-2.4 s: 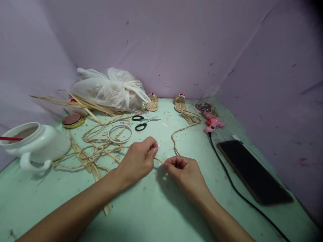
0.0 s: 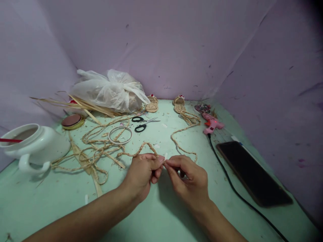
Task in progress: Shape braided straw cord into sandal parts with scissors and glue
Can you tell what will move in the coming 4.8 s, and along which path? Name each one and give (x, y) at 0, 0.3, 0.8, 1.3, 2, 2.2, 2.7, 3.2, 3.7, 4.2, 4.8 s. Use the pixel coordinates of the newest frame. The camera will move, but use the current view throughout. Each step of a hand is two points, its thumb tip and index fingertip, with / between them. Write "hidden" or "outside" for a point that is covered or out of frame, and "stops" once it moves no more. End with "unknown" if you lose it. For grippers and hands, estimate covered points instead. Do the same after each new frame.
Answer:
braided straw cord: (165, 162) (166, 162) (166, 160) (166, 162) (166, 160) (165, 161) (167, 158) (169, 155) (166, 159) (168, 162) (168, 156)
small white tape strip: (166, 157) (166, 162) (164, 159) (165, 161) (164, 159) (164, 161) (167, 159) (166, 160) (166, 160) (170, 163) (171, 157)
left hand: (167, 158)/(161, 164) (170, 159)/(166, 164) (167, 155)/(162, 159) (170, 157)/(164, 162) (168, 154)/(162, 160) (169, 156)/(162, 161) (170, 159)/(167, 161) (165, 153)/(164, 167) (167, 162)/(162, 166) (167, 165)/(170, 171) (172, 161)/(171, 159)
right hand: (170, 165)/(165, 165) (170, 162)/(167, 165) (166, 166)/(167, 160) (170, 167)/(167, 164) (168, 165)/(172, 157) (169, 166)/(166, 161) (168, 160)/(172, 162) (173, 158)/(170, 160) (170, 162)/(168, 164) (169, 163)/(174, 169) (173, 157)/(173, 163)

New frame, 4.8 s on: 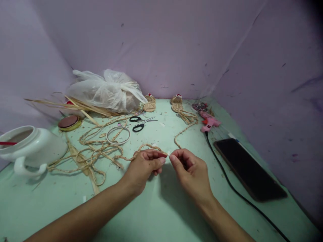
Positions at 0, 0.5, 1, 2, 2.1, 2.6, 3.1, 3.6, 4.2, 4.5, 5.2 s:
braided straw cord: (166, 155) (164, 161) (167, 170) (163, 155) (161, 154) (159, 155) (157, 154) (163, 152) stops
small white tape strip: (169, 155) hidden hidden (164, 156) (163, 155) (160, 155) (159, 158) (165, 156) stops
left hand: (169, 160)/(168, 158) (169, 162)/(166, 162) (171, 164)/(166, 169) (162, 151)/(161, 148) (161, 151)/(157, 149) (158, 149)/(154, 149) (161, 151)/(158, 153) (166, 158)/(161, 160) (167, 159)/(162, 163) (166, 159)/(162, 164) (163, 157)/(161, 160)
right hand: (170, 156)/(170, 162) (163, 161)/(169, 170) (164, 167)/(167, 173) (166, 156)/(164, 158) (167, 157)/(165, 157) (162, 160)/(161, 155) (161, 160)/(158, 158) (163, 158)/(161, 156) (166, 161)/(160, 158) (165, 161)/(159, 158) (164, 159)/(160, 156)

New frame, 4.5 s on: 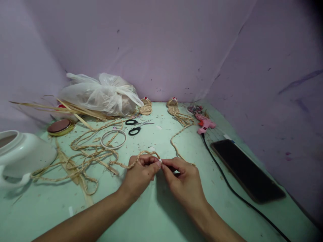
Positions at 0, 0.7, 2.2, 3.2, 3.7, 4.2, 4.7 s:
left hand: (163, 162)/(159, 168) (160, 161)/(158, 164) (157, 164)/(163, 165) (157, 165)/(162, 164) (156, 166)/(162, 166) (155, 163)/(159, 165) (159, 163)/(160, 165)
right hand: (163, 165)/(156, 162) (161, 163)/(157, 160) (162, 166)/(155, 161) (161, 166)/(154, 161) (161, 167)/(154, 162) (164, 163)/(158, 162) (161, 164)/(159, 155)

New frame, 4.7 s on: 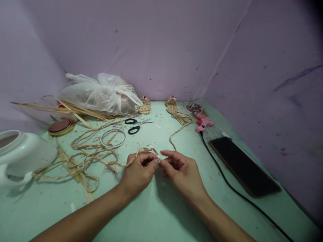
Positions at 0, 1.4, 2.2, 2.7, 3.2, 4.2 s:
small white tape strip: (158, 160) hidden hidden hidden (148, 174) (148, 174)
left hand: (158, 160)/(159, 163) (159, 162)/(164, 160) (154, 155)/(155, 160) unknown
right hand: (159, 161)/(158, 153) (163, 162)/(160, 164) (161, 159)/(163, 168) (162, 159)/(162, 166) (163, 158)/(161, 163) (160, 163)/(160, 157)

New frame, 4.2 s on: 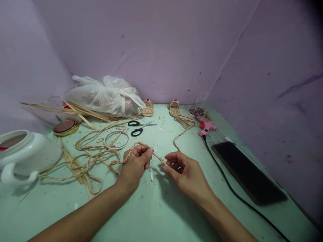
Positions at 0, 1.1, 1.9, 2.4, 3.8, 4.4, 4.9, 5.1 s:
braided straw cord: (159, 159) (161, 160) (162, 156) (160, 141) (167, 162) (164, 155) (159, 156) (178, 172)
left hand: (155, 148)/(151, 154) (158, 152)/(156, 163) (152, 147)/(147, 156) (108, 120)/(102, 137) (148, 152)/(154, 151) (127, 124)/(128, 129) (161, 162)/(152, 179) (180, 179)/(182, 187)
right hand: (163, 167)/(163, 160) (162, 163)/(164, 166) (167, 159)/(166, 163) (181, 147)/(178, 146) (171, 154)/(168, 151) (166, 161)/(164, 158) (182, 197)/(186, 198) (179, 169)/(172, 165)

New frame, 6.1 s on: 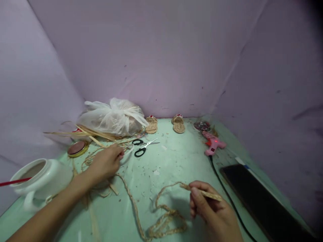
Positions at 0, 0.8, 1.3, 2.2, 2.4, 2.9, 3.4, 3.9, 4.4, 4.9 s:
braided straw cord: (174, 187) (185, 186) (165, 177) (170, 202) (169, 197) (169, 207) (169, 207) (168, 200) (172, 197) (172, 192)
thin white tape roll: (126, 153) (171, 139) stops
left hand: (122, 155)/(122, 159) (135, 182)/(138, 176) (98, 158)/(98, 164) (165, 200)/(165, 210) (162, 195)/(162, 206) (163, 196)/(163, 209) (165, 200)/(167, 207) (162, 195)/(161, 202) (159, 193)/(159, 202) (159, 188)/(161, 176)
right hand: (192, 187)/(189, 188) (234, 185)/(233, 180) unknown

